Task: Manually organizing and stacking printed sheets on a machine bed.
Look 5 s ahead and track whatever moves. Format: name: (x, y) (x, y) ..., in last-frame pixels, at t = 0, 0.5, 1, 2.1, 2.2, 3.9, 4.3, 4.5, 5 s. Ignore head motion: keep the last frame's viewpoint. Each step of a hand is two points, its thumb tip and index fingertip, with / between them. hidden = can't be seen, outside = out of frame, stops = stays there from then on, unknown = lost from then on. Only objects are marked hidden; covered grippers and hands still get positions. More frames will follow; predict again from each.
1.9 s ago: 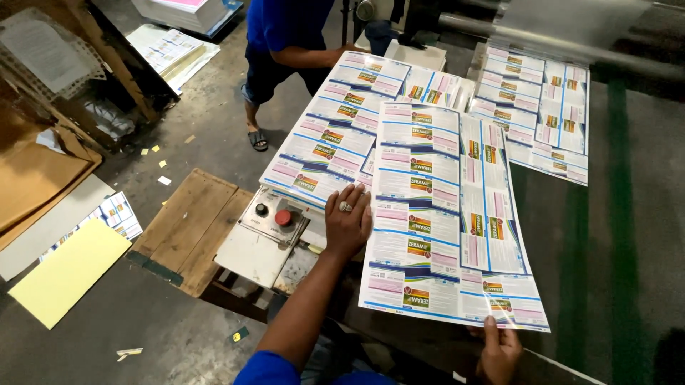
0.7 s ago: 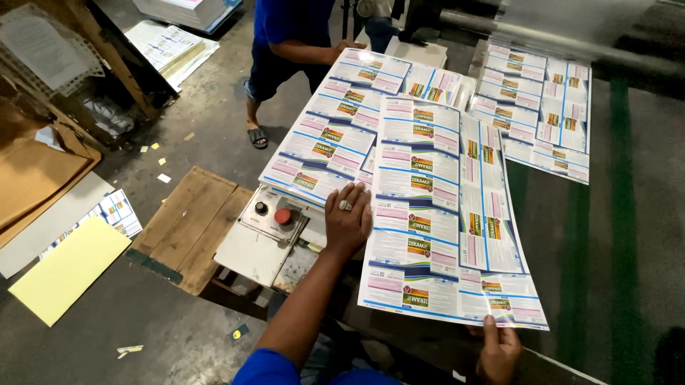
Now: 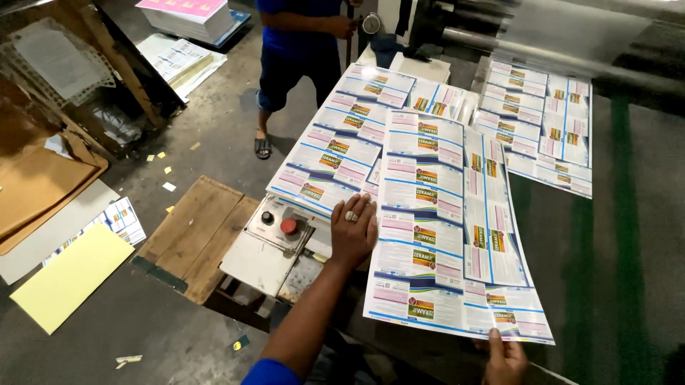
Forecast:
glossy printed label sheet: (454, 217) (453, 219) (451, 220) (450, 220) (450, 220) hidden hidden (537, 307) (549, 312)
small black control knob: (268, 218) (268, 218) (268, 218) (268, 218) (268, 218) (249, 223) (257, 220) (265, 221) (265, 226)
left hand: (373, 220)/(372, 205) (372, 219)/(372, 205) (372, 220)/(371, 205) (370, 220)/(371, 205) (370, 220)/(370, 205) (246, 226)/(230, 222) (267, 223)/(254, 221) (274, 222)/(257, 220) (275, 222)/(265, 220)

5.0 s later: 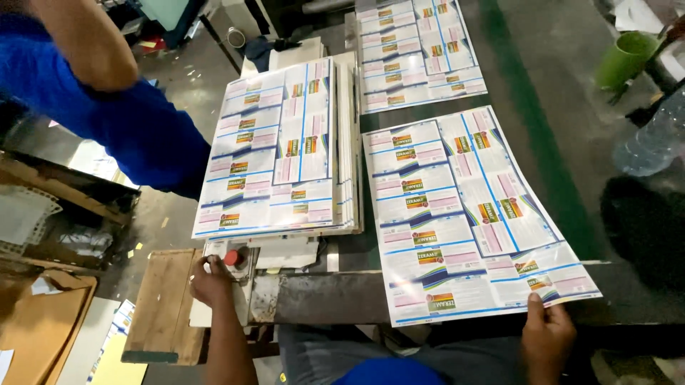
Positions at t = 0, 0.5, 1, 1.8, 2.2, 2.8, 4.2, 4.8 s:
glossy printed label sheet: (460, 206) (314, 197) (215, 161) (272, 146) (270, 134) stops
right hand: (535, 295)/(537, 288) (525, 290)/(518, 291) (512, 282)/(507, 281) (510, 256)/(503, 269) (510, 264)/(508, 265) (506, 263)/(500, 266) (501, 262)/(496, 269) (499, 263)/(495, 272)

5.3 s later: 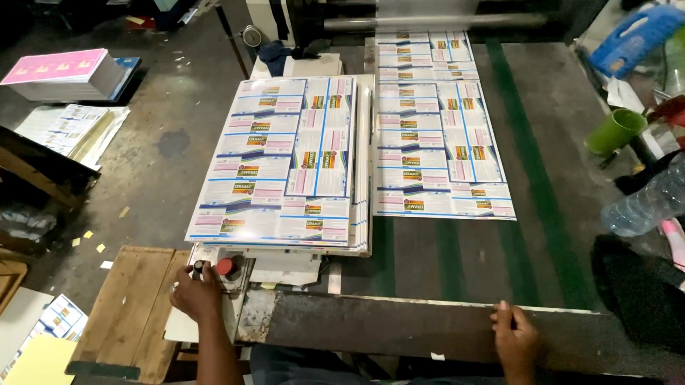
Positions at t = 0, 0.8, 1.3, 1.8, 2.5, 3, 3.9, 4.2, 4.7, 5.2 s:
glossy printed label sheet: (279, 154) (279, 154) (279, 154) (286, 157) (325, 191) (436, 217) (448, 189) (437, 115) stops
glossy printed label sheet: hidden hidden hidden hidden (296, 105) (296, 105) (297, 163) (318, 186) (369, 205) (456, 225)
left hand: (208, 265)/(192, 269) (208, 265)/(194, 268) (207, 265)/(195, 266) (293, 258)/(269, 229) (357, 286)/(361, 266) (334, 263)/(323, 233) (298, 250)/(304, 238) (341, 274)/(347, 258) (318, 281)/(315, 266) (208, 265)/(194, 266)
right hand: (504, 303)/(498, 308) (502, 304)/(498, 309) (501, 302)/(497, 307) (488, 303)/(481, 305) (386, 298)/(378, 278) (493, 305)/(495, 295) (490, 259)/(489, 254) (449, 287)/(449, 273) (461, 293)/(458, 283) (542, 334)/(540, 317)

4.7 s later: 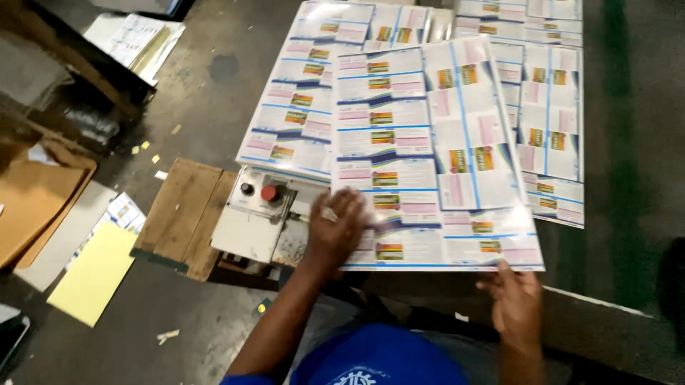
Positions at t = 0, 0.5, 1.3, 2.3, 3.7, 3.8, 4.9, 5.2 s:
glossy printed label sheet: (430, 153) (512, 193) (527, 209) (545, 197) (636, 19) stops
glossy printed label sheet: (321, 86) (321, 86) (321, 86) (321, 86) (372, 81) (377, 82) (499, 145) (537, 183)
small black control knob: (247, 189) (249, 185) (251, 186) (251, 184) (262, 178) stops
left hand: (360, 219)/(360, 204) (256, 185)/(244, 183) (257, 185)/(243, 183) (255, 185)/(246, 181) (340, 184)/(342, 163) (339, 179)/(344, 167) (424, 249)/(431, 225) (375, 201)/(371, 166)
right hand: (502, 263)/(501, 253) (577, 322)/(580, 306) (573, 343)/(574, 333) (571, 337)/(573, 327) (545, 268)/(557, 260) (517, 269)/(522, 255) (494, 262)/(488, 254) (543, 301)/(539, 297)

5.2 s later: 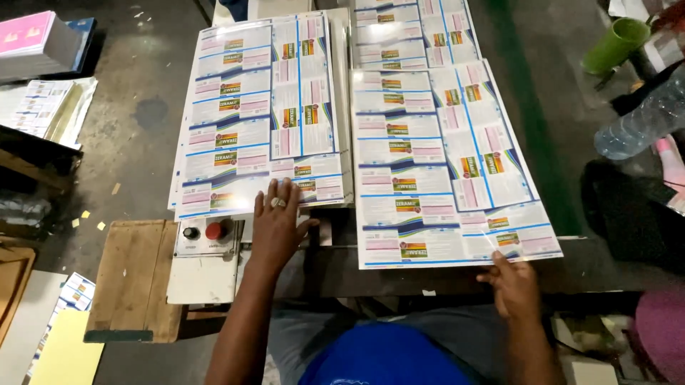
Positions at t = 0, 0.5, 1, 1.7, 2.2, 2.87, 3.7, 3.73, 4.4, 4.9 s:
glossy printed label sheet: (441, 160) (439, 165) (430, 138) (399, 47) (399, 47) (399, 47) (399, 47) (399, 47) (399, 47) hidden
glossy printed label sheet: (263, 110) (261, 120) (260, 127) (310, 159) (409, 170) (457, 188) (438, 164) (437, 161) (410, 114) (410, 114)
glossy printed label sheet: hidden hidden hidden (243, 52) (243, 52) (269, 134) (273, 136) (272, 135) (289, 151) (336, 162)
left hand: (314, 218)/(298, 186) (290, 209)/(292, 197) (290, 217)/(290, 206) (381, 254)/(378, 231) (317, 235)/(306, 204) (280, 208)/(279, 199) (286, 215)/(284, 208) (286, 215)/(283, 208) (326, 230)/(326, 220) (320, 243)/(309, 226)
right hand: (497, 256)/(493, 253) (493, 253)/(490, 249) (482, 220)/(479, 215) (396, 239)/(388, 230) (496, 253)/(492, 248) (536, 285)/(532, 279) (509, 244)/(505, 238) (508, 240)/(504, 234) (443, 243)/(442, 228) (434, 238)/(430, 230)

